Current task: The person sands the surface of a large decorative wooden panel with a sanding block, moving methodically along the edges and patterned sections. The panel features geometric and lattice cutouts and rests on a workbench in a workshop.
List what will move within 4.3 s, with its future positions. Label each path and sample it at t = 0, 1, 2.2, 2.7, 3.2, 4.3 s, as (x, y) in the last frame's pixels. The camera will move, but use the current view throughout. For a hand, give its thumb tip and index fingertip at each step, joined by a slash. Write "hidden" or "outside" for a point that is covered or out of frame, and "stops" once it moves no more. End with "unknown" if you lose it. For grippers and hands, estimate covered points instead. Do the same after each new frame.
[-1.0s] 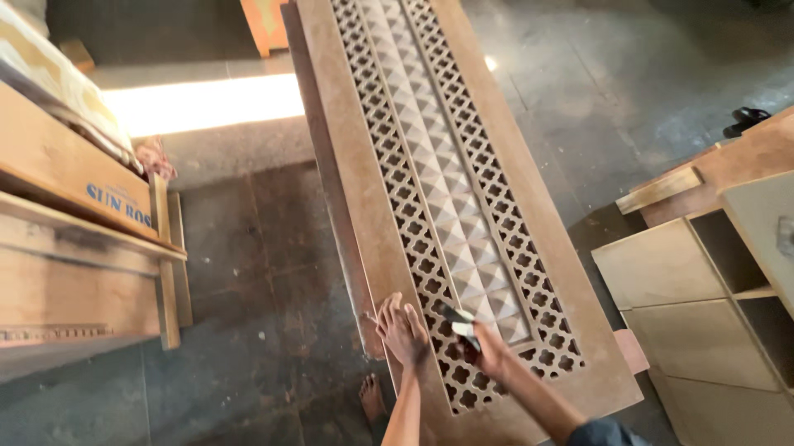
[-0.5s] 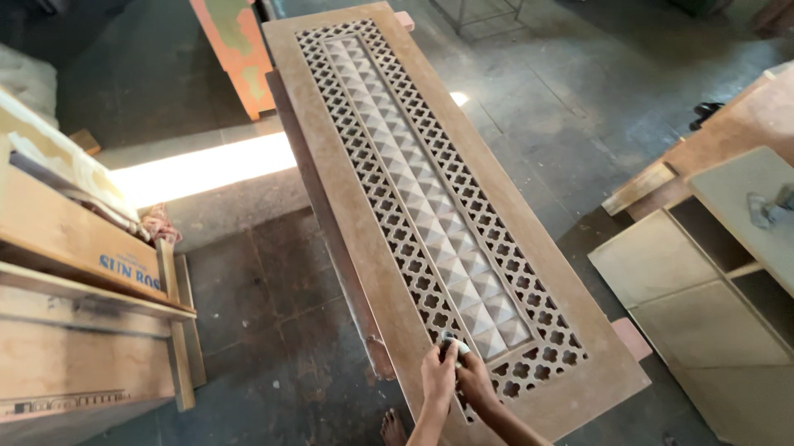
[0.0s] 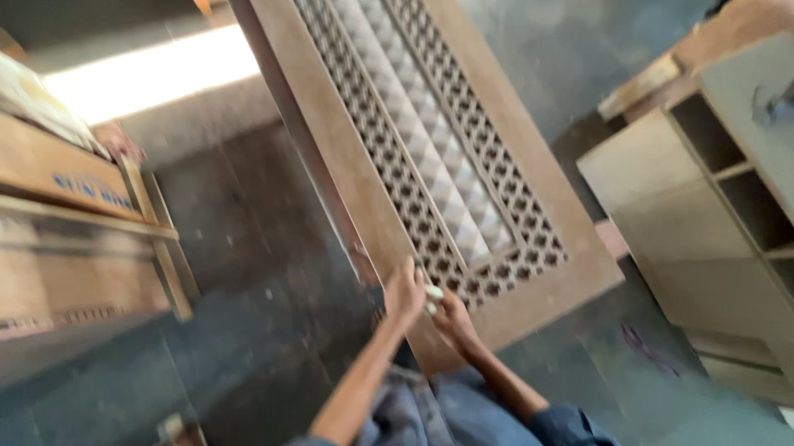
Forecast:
small folded sandpaper piece: (422, 278) hidden hidden hidden (407, 226) (412, 241)
left hand: (419, 269)/(410, 262) (416, 232)/(418, 234) (411, 235)/(412, 239) (419, 230)/(418, 229) (416, 230)/(413, 239) (428, 252)/(424, 254)
right hand: (432, 307)/(425, 291) (497, 261)/(495, 249) (456, 217)/(442, 202) (456, 217)/(446, 200) (459, 218)/(449, 200) (463, 222)/(460, 217)

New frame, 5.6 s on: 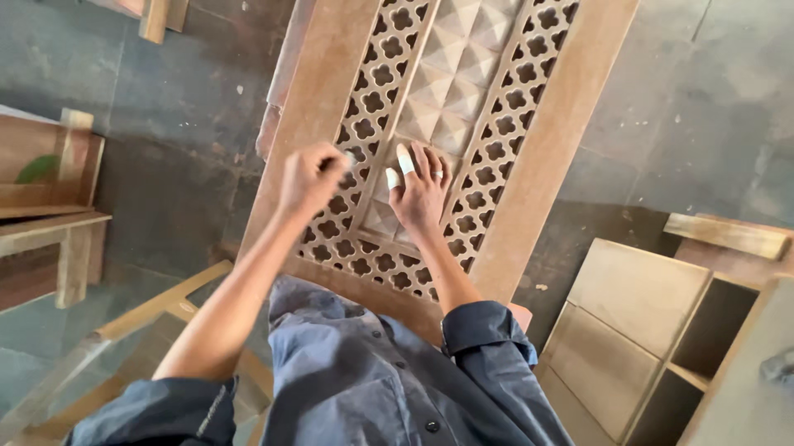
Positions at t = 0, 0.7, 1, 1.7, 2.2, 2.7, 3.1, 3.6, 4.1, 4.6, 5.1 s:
small folded sandpaper piece: (346, 160) hidden hidden hidden hidden (351, 157) (324, 175) (339, 157) hidden hidden hidden
left hand: (349, 168)/(345, 175) (339, 176)/(339, 178) (347, 176)/(344, 174) (338, 164)/(345, 168) (343, 166)/(342, 165) (351, 182)/(350, 182) (324, 184)/(317, 183) (338, 184)/(341, 169) (348, 190)/(350, 191) (358, 172)/(361, 168) (364, 172)/(365, 169)
right hand: (399, 182)/(407, 162) (406, 185)/(409, 161) (403, 189)/(408, 165) (396, 173)/(407, 148) (400, 173)/(408, 148) (404, 176)/(407, 154) (397, 174)/(408, 151) (399, 174)/(407, 152) (393, 193)/(389, 176) (393, 185)/(387, 159) (393, 183)/(390, 158)

